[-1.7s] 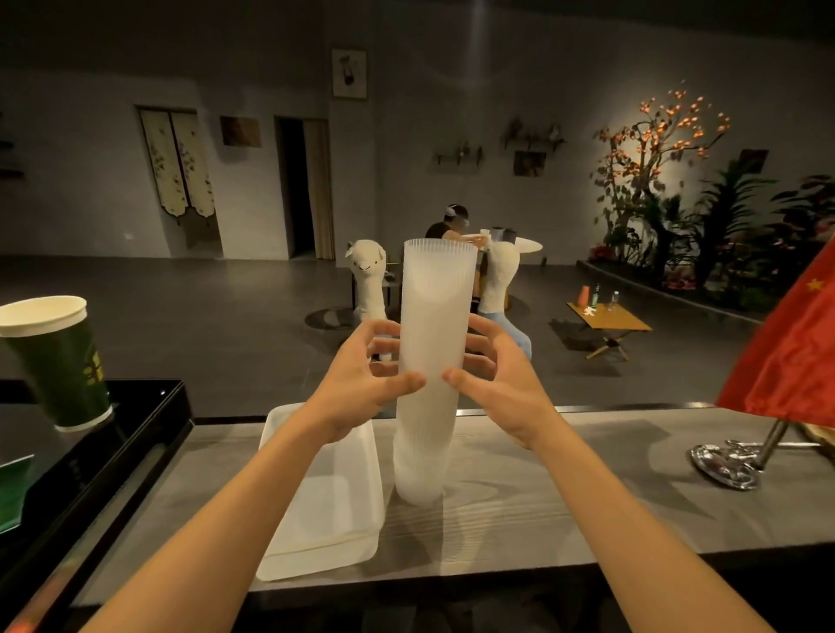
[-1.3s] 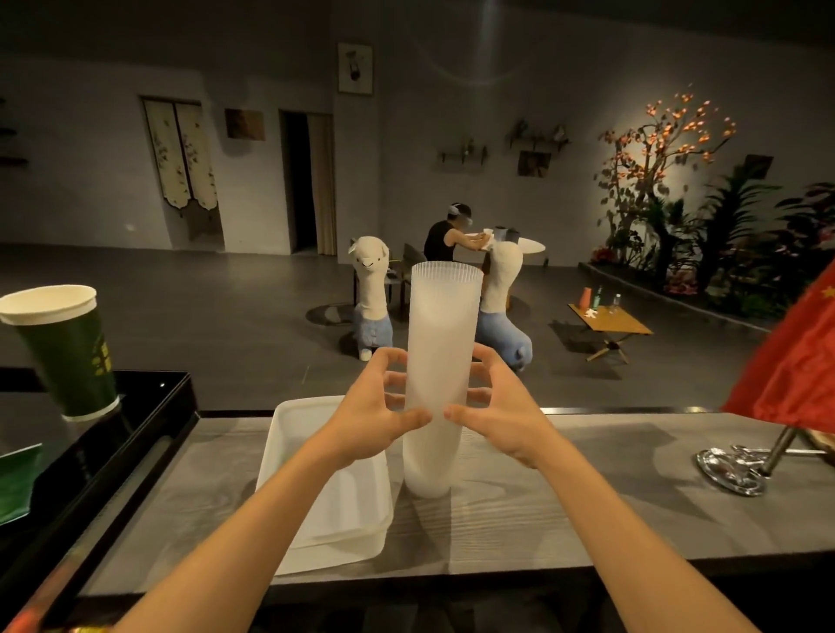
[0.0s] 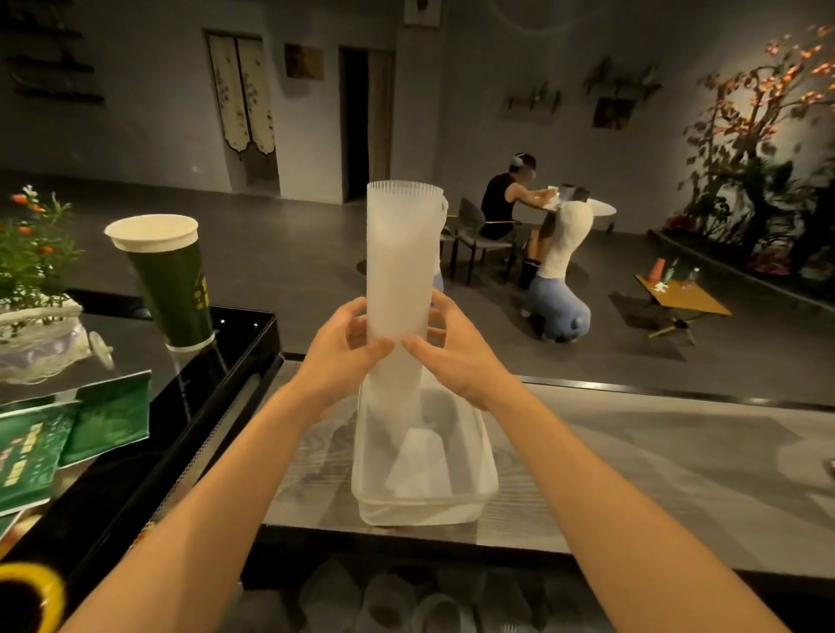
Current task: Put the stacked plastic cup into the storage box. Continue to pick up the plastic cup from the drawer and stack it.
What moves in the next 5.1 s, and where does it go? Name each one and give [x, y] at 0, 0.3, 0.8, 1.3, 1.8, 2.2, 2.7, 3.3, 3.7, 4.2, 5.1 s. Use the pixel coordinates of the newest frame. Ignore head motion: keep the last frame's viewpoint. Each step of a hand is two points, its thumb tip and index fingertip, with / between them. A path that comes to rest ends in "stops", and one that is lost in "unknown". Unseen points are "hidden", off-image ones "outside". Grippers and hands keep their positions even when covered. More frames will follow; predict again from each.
tall stack of translucent plastic cups: [398, 311] [397, 317] [391, 339] [391, 339] [391, 339] [391, 339] [391, 339] [391, 339] [391, 339] hidden hidden
left hand: [395, 339]/[376, 298] [392, 357]/[354, 317] [564, 515]/[566, 512] outside outside outside outside outside outside outside outside
right hand: [401, 337]/[426, 290] [433, 360]/[457, 316] [598, 507]/[590, 504] outside outside outside outside outside outside outside outside

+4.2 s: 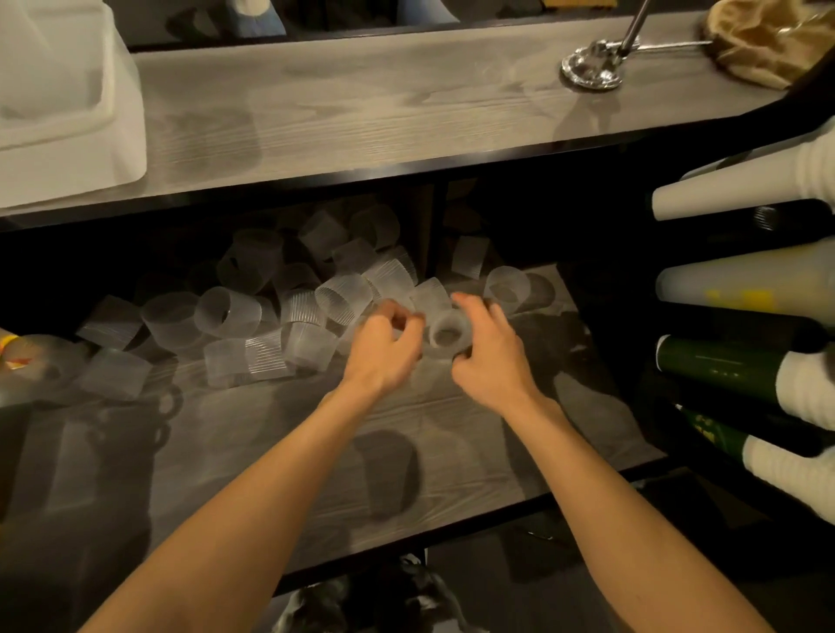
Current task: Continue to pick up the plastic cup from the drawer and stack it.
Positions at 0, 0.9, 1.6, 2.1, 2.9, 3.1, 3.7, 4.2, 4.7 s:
clear ribbed plastic cup: [343, 298] [343, 298] [399, 274] [409, 289] [370, 409] [372, 415] [365, 423] stops
clear ribbed plastic cup: hidden hidden hidden hidden [356, 354] [356, 354] [359, 361] [349, 360] [350, 407]
left hand: [419, 312]/[417, 321] [398, 288]/[394, 295] [402, 283]/[381, 258] [402, 305]/[382, 269] [378, 444]/[352, 400] [373, 445]/[356, 389] [360, 382]/[337, 358] [360, 369]/[336, 348] [338, 389]/[342, 412]
right hand: [458, 357]/[456, 294] [466, 320]/[463, 296] [405, 274]/[421, 269] [411, 305]/[428, 270] [394, 439]/[392, 400] [402, 440]/[391, 391] [391, 391]/[390, 362] [373, 379]/[350, 355] [385, 398]/[383, 395]

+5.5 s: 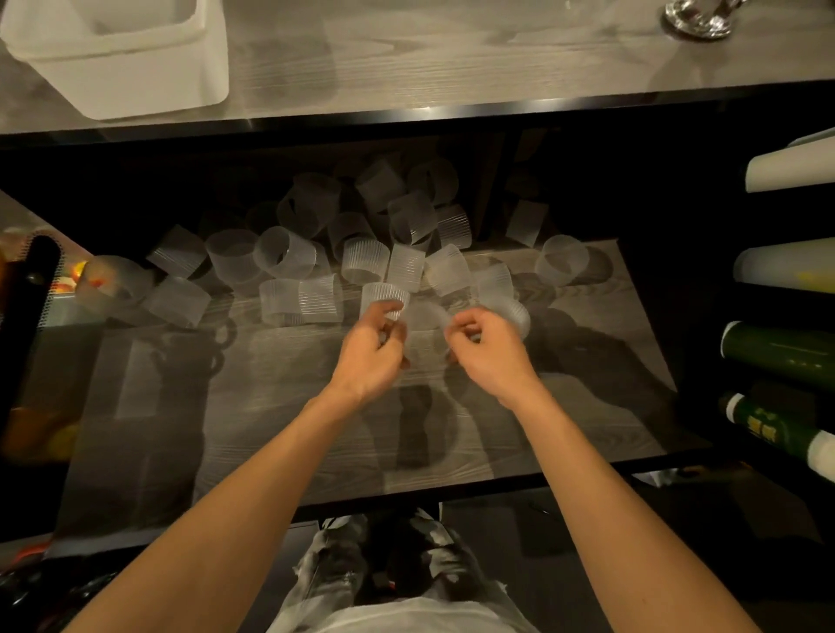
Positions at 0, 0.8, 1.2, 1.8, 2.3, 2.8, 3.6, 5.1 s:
clear ribbed plastic cup: [425, 334] [506, 323] hidden hidden hidden hidden hidden hidden
clear ribbed plastic cup: [425, 330] [515, 314] hidden hidden hidden hidden hidden hidden
clear ribbed plastic cup: [492, 283] [492, 283] [492, 283] [521, 259] [509, 312] [477, 339] hidden hidden
clear ribbed plastic cup: [384, 300] [384, 300] [384, 300] [384, 300] [384, 300] [384, 300] [368, 299] [362, 347]
left hand: [400, 321]/[403, 308] [485, 309]/[493, 297] [475, 277]/[482, 260] [505, 235]/[500, 239] [489, 307]/[491, 301] [456, 332]/[454, 326] [343, 298]/[354, 314] [364, 380]/[351, 327]
right hand: [448, 327]/[448, 323] [530, 324]/[531, 318] [539, 288]/[536, 298] [563, 245]/[552, 242] [535, 321]/[536, 305] [508, 343]/[502, 335] [398, 298]/[395, 296] [387, 376]/[374, 310]

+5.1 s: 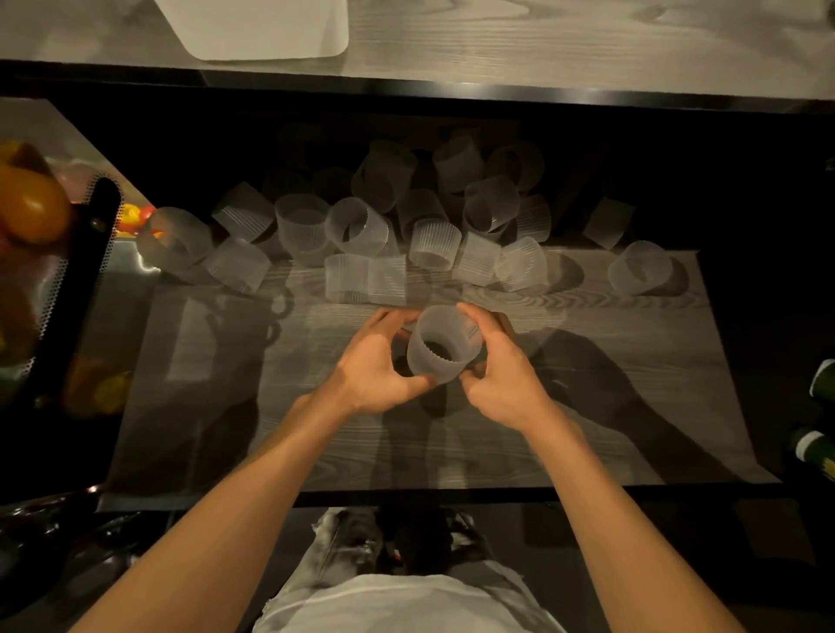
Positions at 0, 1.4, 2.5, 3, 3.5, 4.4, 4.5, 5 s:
clear ribbed plastic cup: [386, 279] [393, 279] [375, 348] [381, 357] hidden hidden hidden hidden
clear ribbed plastic cup: [346, 278] [346, 278] [346, 278] [346, 278] [401, 307] [379, 348] [379, 351] hidden
left hand: [442, 377]/[427, 317] [384, 278]/[376, 249] [356, 374]/[350, 322] [359, 382]/[362, 328] [374, 298]/[384, 292] [368, 384]/[371, 319] [368, 389]/[374, 317] [351, 266]/[328, 248]
right hand: [462, 373]/[456, 303] [416, 295]/[422, 283] [388, 388]/[409, 352] [409, 387]/[411, 353] [428, 314]/[434, 307] [395, 382]/[401, 328] [420, 392]/[404, 319] [402, 283]/[406, 238]

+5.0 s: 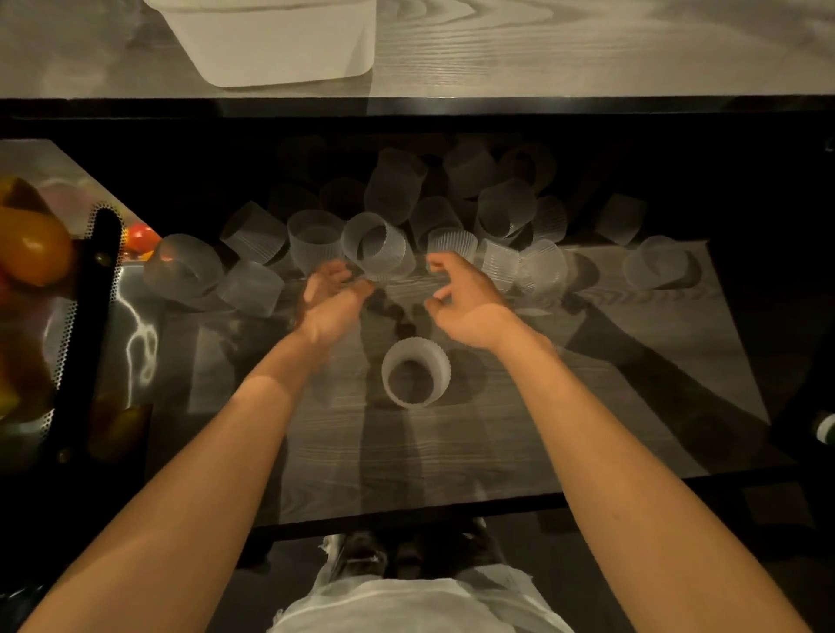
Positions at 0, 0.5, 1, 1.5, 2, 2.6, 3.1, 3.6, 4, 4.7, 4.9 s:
clear ribbed plastic cup: [374, 244] [377, 246] [396, 277] [396, 248] [432, 276] [421, 265] [410, 260] [399, 257] [405, 302] [400, 319] [406, 322]
clear ribbed plastic cup: hidden hidden hidden [402, 323] [402, 323] [426, 320] [408, 335] [403, 330] [395, 320] [400, 323] [406, 324]
left hand: [373, 284]/[345, 266] [386, 281]/[368, 261] [389, 286]/[370, 279] [384, 254]/[369, 249] [371, 321]/[392, 305] [410, 328]/[397, 277] [405, 335]/[387, 270] [413, 343]/[385, 276] [407, 341]/[364, 267] [403, 343]/[392, 292] [376, 299]/[382, 276]
right hand: [430, 300]/[429, 252] [407, 296]/[401, 236] [409, 295]/[420, 290] [408, 274]/[425, 272] [455, 262]/[459, 257] [438, 254]/[441, 261] [423, 256]/[431, 263] [415, 256]/[418, 259] [396, 294]/[404, 264] [400, 278]/[415, 278] [445, 271]/[452, 252]

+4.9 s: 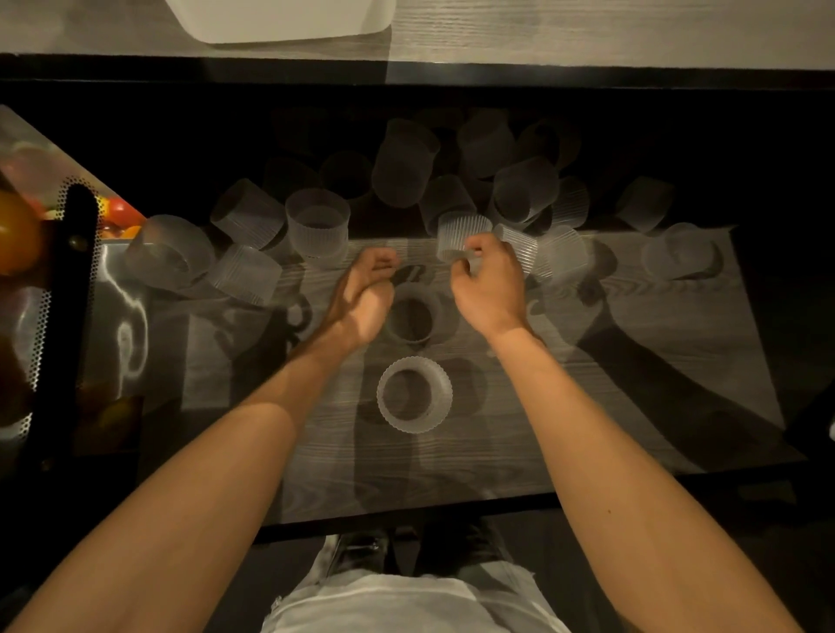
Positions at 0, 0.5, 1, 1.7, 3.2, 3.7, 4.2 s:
clear ribbed plastic cup: [415, 313] [415, 313] [415, 313] [398, 300] [344, 261] hidden hidden
clear ribbed plastic cup: [415, 316] [415, 316] [415, 316] [398, 303] [345, 264] hidden hidden
clear ribbed plastic cup: [463, 238] [442, 238] [416, 276] [397, 295] [339, 256] hidden hidden
clear ribbed plastic cup: [248, 213] [248, 213] [248, 213] [248, 213] [248, 213] [248, 213] [231, 181]
left hand: [383, 289]/[389, 264] [431, 234]/[405, 217] [415, 320]/[388, 245] [408, 327]/[388, 264] [338, 286]/[311, 221] [233, 231]/[227, 228] [236, 226]/[217, 205]
right hand: [459, 261]/[466, 240] [459, 240]/[459, 253] [427, 316]/[443, 259] [412, 324]/[412, 271] [350, 288]/[359, 238] [313, 236]/[308, 199] [267, 208]/[271, 214]

